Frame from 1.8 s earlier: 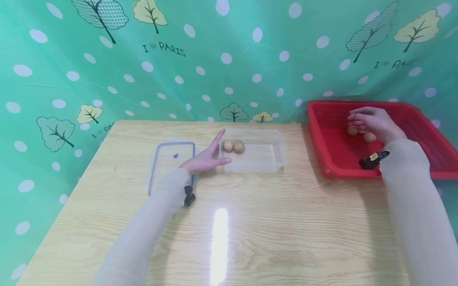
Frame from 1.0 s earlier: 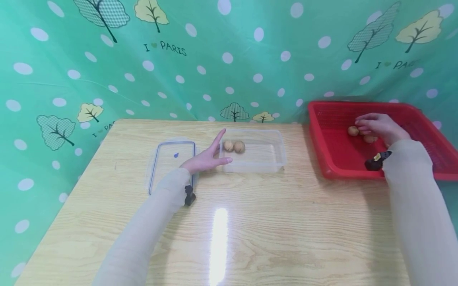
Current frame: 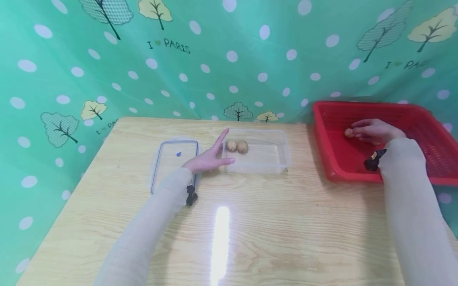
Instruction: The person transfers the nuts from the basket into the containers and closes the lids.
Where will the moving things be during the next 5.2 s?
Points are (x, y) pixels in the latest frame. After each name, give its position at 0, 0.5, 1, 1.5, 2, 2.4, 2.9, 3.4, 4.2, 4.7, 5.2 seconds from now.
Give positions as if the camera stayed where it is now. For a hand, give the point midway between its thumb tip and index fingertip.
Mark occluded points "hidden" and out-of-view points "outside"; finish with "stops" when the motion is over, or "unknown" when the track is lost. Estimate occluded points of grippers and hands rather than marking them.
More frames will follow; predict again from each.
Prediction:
walnut: (349, 133) (342, 135) (340, 135) (338, 126) (335, 122) (335, 121) (334, 115) (335, 106) (317, 108) (301, 112) (287, 119)
right hand: (348, 132) (343, 136) (341, 136) (339, 127) (335, 122) (336, 119) (337, 116) (338, 105) (317, 106) (300, 111) (287, 118)

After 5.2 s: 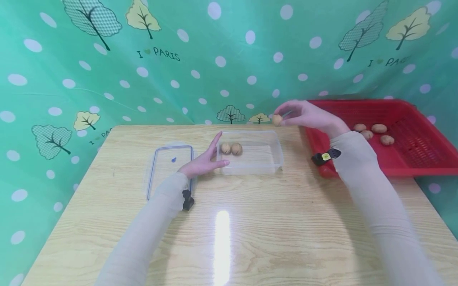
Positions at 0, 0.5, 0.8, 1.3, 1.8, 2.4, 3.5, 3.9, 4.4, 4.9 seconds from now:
walnut: (277, 120) (270, 123) (266, 123) (257, 128) (249, 136) (245, 143) (247, 144) stops
right hand: (277, 119) (269, 122) (264, 122) (255, 127) (247, 136) (243, 142) (244, 143) (244, 140) (252, 141) (264, 141)

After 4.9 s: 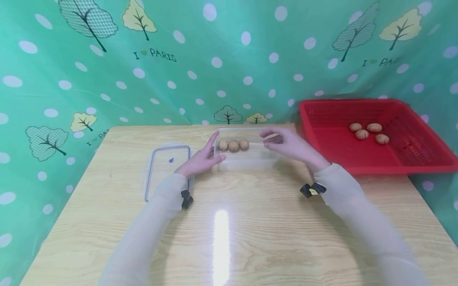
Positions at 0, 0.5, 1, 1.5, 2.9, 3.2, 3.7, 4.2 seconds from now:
right hand: (261, 140) (277, 137) (291, 129) (313, 114) (348, 102) (354, 101) (360, 100) unknown

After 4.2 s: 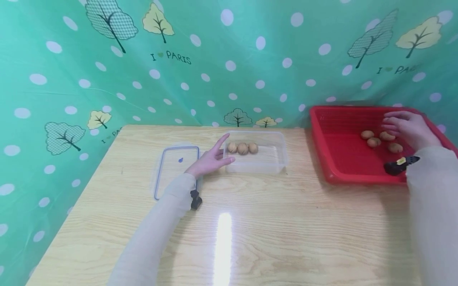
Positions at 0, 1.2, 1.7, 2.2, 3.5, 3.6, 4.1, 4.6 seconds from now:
walnut: (395, 148) hidden hidden (376, 135) (364, 121) (362, 120) (354, 114) (345, 112)

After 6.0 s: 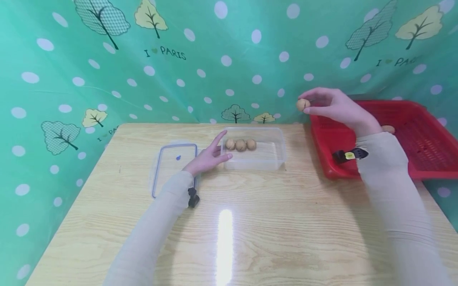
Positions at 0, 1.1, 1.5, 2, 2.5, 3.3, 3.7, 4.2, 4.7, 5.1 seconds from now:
walnut: (303, 105) (277, 118) (267, 127) (262, 137) (260, 139) (260, 141) (260, 144) (261, 153) stops
right hand: (302, 103) (274, 118) (264, 127) (259, 136) (256, 137) (257, 138) (257, 141) (257, 136) (262, 132) (268, 123)

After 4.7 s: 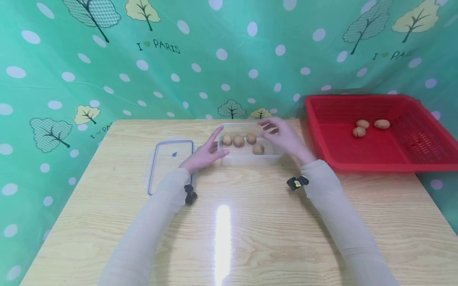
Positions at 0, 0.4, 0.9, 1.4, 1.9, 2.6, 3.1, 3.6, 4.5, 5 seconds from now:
right hand: (258, 128) (265, 119) (277, 112) (291, 110) (307, 110) (326, 102) (335, 108) (343, 114) (358, 118) (361, 121)

